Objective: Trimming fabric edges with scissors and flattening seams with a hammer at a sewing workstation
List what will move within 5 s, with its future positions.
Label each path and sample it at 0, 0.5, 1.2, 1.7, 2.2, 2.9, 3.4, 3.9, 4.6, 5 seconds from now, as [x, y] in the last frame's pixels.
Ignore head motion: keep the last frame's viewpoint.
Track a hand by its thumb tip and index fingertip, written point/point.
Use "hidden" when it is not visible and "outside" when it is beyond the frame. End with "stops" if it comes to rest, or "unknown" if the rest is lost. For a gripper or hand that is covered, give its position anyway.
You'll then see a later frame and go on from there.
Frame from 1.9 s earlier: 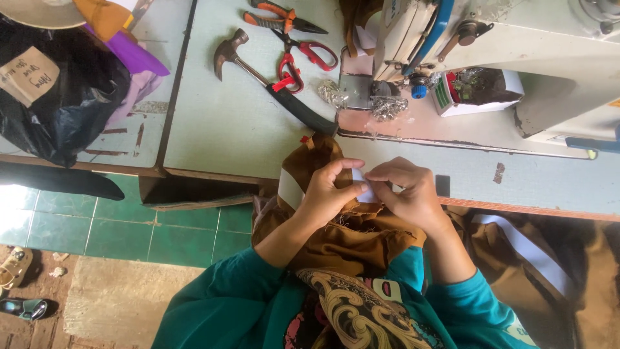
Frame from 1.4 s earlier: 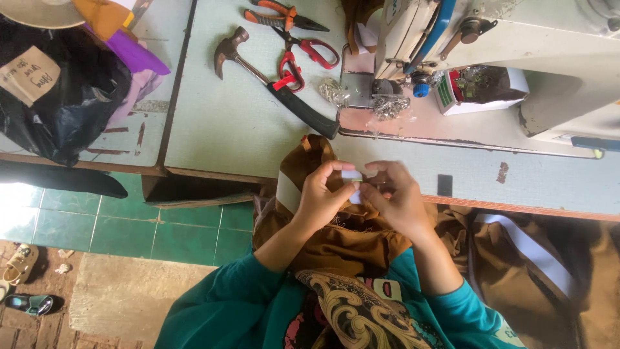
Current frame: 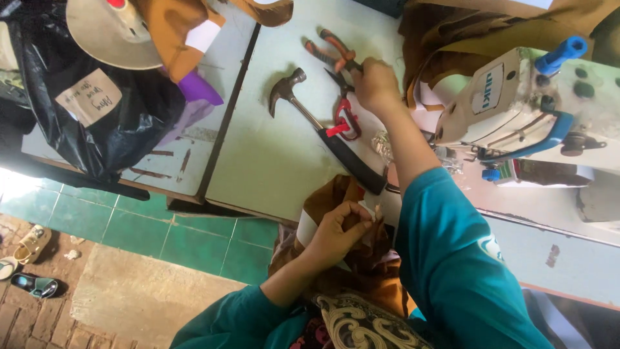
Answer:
brown garment with white waistband lining: [344, 254] [358, 270] [383, 281] [389, 286] [378, 277] stops
orange-handled pliers: [339, 56] [389, 198] [478, 236] [492, 233] [445, 308] [434, 291] [440, 297] [440, 292] [438, 278] [438, 284]
left hand: [369, 224]/[368, 220] [375, 231]/[380, 225] [414, 231]/[420, 225] [411, 240]/[421, 235] [412, 235]/[422, 224] [411, 236]/[421, 224] [411, 240]/[420, 227] [413, 236]/[423, 225] [409, 231]/[419, 220] [409, 230]/[420, 218]
right hand: [355, 68]/[363, 73] [436, 179]/[444, 182] [472, 203]/[488, 202] [477, 247]/[480, 235] [448, 327]/[419, 315] [444, 294]/[425, 309] [449, 288]/[432, 314] [450, 286]/[428, 312] [425, 289]/[419, 287] [437, 298]/[415, 295]

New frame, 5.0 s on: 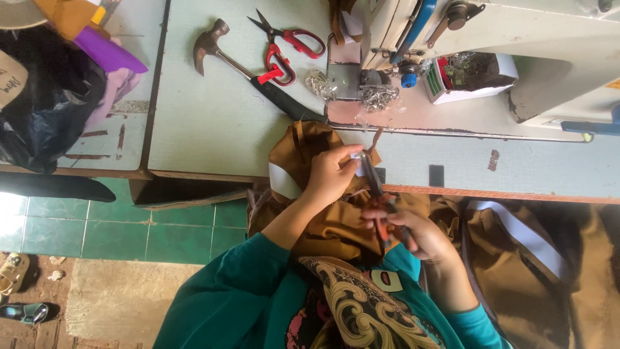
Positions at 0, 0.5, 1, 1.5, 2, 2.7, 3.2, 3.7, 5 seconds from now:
brown garment with white waistband lining: [334, 213] [334, 214] [333, 215] [334, 215] [334, 215] [335, 215] [338, 212] [329, 213] [312, 209]
orange-handled pliers: [379, 198] [380, 193] [381, 193] [382, 193] [381, 194] [374, 198] [461, 149] [455, 142] [451, 144]
claw hammer with black grip: [254, 80] [254, 80] [254, 80] [254, 80] [254, 80] [254, 80] [254, 80] [254, 80] [370, 174]
left hand: [356, 162]/[363, 148] [353, 166]/[362, 148] [354, 166]/[363, 148] [355, 168]/[365, 154] [354, 168]/[362, 154] [353, 167]/[365, 154] [354, 156]/[356, 152] [339, 158]/[336, 154] [356, 182]/[352, 154]
right hand: [387, 216]/[369, 220] [376, 219]/[387, 211] [379, 219]/[390, 214] [379, 220]/[390, 215] [379, 218]/[389, 214] [370, 213]/[365, 225] [455, 166]/[462, 170] [447, 160]/[468, 147] [375, 210]/[370, 189]

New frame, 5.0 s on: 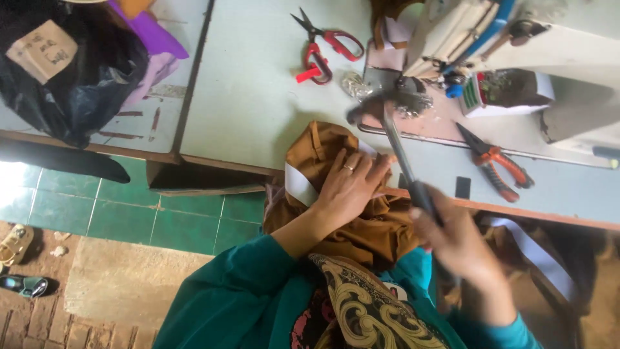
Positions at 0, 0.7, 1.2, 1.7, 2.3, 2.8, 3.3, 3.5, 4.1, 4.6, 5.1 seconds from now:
brown garment with white waistband lining: [341, 208] [345, 211] [343, 210] [344, 209] [344, 208] [344, 207] [338, 205] [333, 201] [329, 196] [350, 207] [360, 218]
claw hammer with black grip: [411, 179] [421, 212] [413, 209] [418, 206] [419, 203] [415, 202] [331, 62] [306, 54] [291, 58] stops
red-handled scissors: [323, 43] [323, 43] [323, 43] [323, 43] [323, 43] [323, 43] [323, 43] [323, 43] [314, 40] [353, 68] [414, 171]
small red ribbon strip: [308, 75] [308, 75] [308, 75] [308, 75] [308, 75] [308, 75] [308, 75] [308, 75] [308, 75] [344, 102] [368, 137]
left hand: [388, 187]/[388, 158] [382, 191]/[387, 162] [381, 190]/[388, 165] [380, 190]/[389, 163] [383, 190]/[390, 163] [381, 191]/[388, 166] [378, 191]/[389, 163] [380, 199]/[383, 172] [379, 189]/[378, 152] [375, 167]/[369, 148] [381, 163]/[366, 158]
right hand: [412, 215]/[407, 195] [420, 242]/[427, 207] [416, 239]/[421, 206] [420, 241]/[426, 203] [423, 239]/[428, 199] [422, 238]/[422, 197] [335, 85]/[325, 58] [309, 88]/[297, 53] [316, 58]/[327, 48] [359, 88]/[361, 75] [397, 188]/[414, 153]

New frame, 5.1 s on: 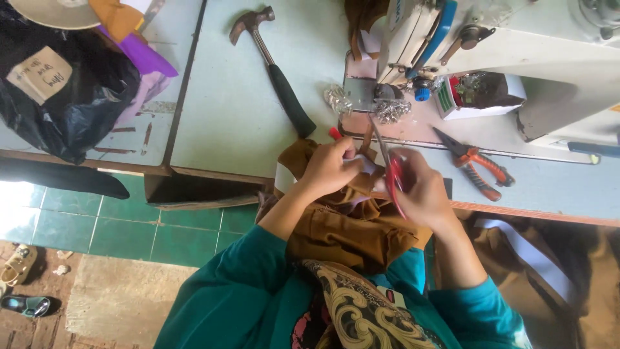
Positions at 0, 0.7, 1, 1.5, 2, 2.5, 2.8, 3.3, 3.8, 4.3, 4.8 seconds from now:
red-handled scissors: [390, 170] [396, 172] [404, 175] [415, 215] [410, 210] [415, 212] [407, 213] [405, 214] [406, 214] [404, 210] [482, 192]
left hand: [363, 165]/[348, 160] [373, 185]/[365, 154] [374, 188]/[376, 184] [375, 180]/[379, 182] [377, 182]/[378, 180] [380, 183]/[378, 187] [382, 192]/[379, 196] [390, 197]/[383, 200] [380, 199]/[374, 205] [370, 195]/[369, 196] [375, 193]/[370, 168]
right hand: [376, 187]/[392, 153] [377, 190]/[387, 156] [385, 186]/[402, 157] [401, 234]/[407, 199] [394, 230]/[397, 191] [399, 228]/[401, 202] [389, 231]/[394, 201] [384, 231]/[390, 200] [385, 225]/[391, 200] [384, 230]/[388, 195] [477, 207]/[463, 172]

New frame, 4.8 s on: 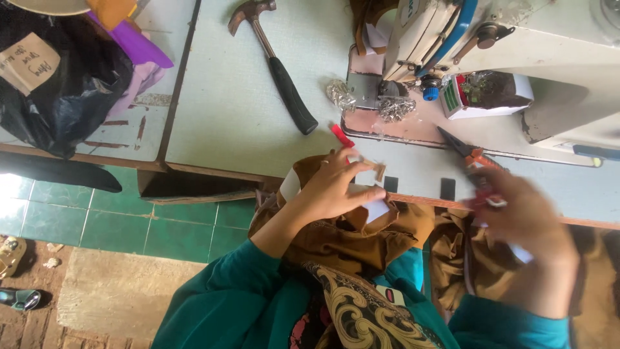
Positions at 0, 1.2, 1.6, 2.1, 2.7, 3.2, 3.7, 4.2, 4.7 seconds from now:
brown garment with white waistband lining: [341, 225] [339, 220] [338, 219] [338, 202] [344, 203] [344, 206] [312, 190] [309, 188] [326, 220]
claw hammer with black grip: [275, 63] [275, 63] [275, 63] [274, 59] [269, 27] [271, 44] stops
red-handled scissors: [487, 197] [517, 157] stops
small red ribbon strip: [342, 136] [358, 148] [382, 172] [334, 116] [283, 57] [299, 67] stops
left hand: [379, 196]/[373, 169] [347, 144]/[358, 142] [383, 183]/[381, 175] [312, 109]/[296, 96] [310, 94]/[331, 65] [360, 148]/[378, 106] [270, 111]/[266, 98] [336, 230]/[340, 219] [361, 218]/[356, 200]
right hand: [480, 210]/[467, 175] [349, 201]/[344, 199] [373, 205]/[366, 198] [361, 168]/[358, 158] [398, 174]/[379, 161] [409, 150]/[405, 146] [377, 231]/[380, 228] [380, 233]/[368, 213] [361, 312]/[358, 308]

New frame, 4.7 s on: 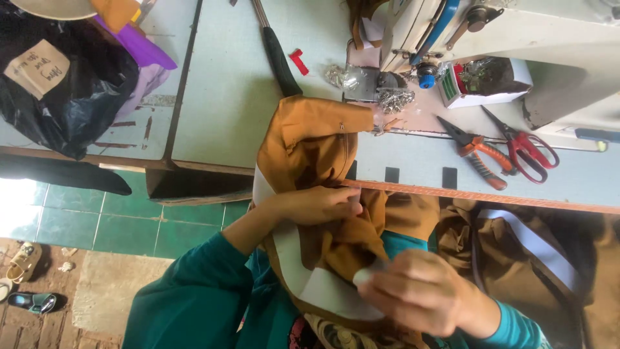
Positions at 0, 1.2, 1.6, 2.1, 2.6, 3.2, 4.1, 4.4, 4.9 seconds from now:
brown garment with white waistband lining: [327, 208] [329, 190] [323, 183] [315, 180] [335, 201] [357, 198] [329, 193] [342, 192] [345, 185]
left hand: [362, 205]/[358, 191] [365, 200]/[383, 190] [324, 176]/[344, 180] [288, 261]/[300, 278] [335, 181]/[333, 178] [332, 191]/[378, 138] [375, 156]/[367, 150] [369, 145]/[348, 149] [349, 130]/[341, 152]
right hand: [362, 293]/[360, 289] [420, 222]/[411, 220] [372, 210]/[360, 189] [382, 190]/[380, 172] [414, 196]/[420, 184] [468, 234]/[464, 227] [358, 191]/[365, 149] [397, 146]/[390, 155] [400, 124]/[398, 122]

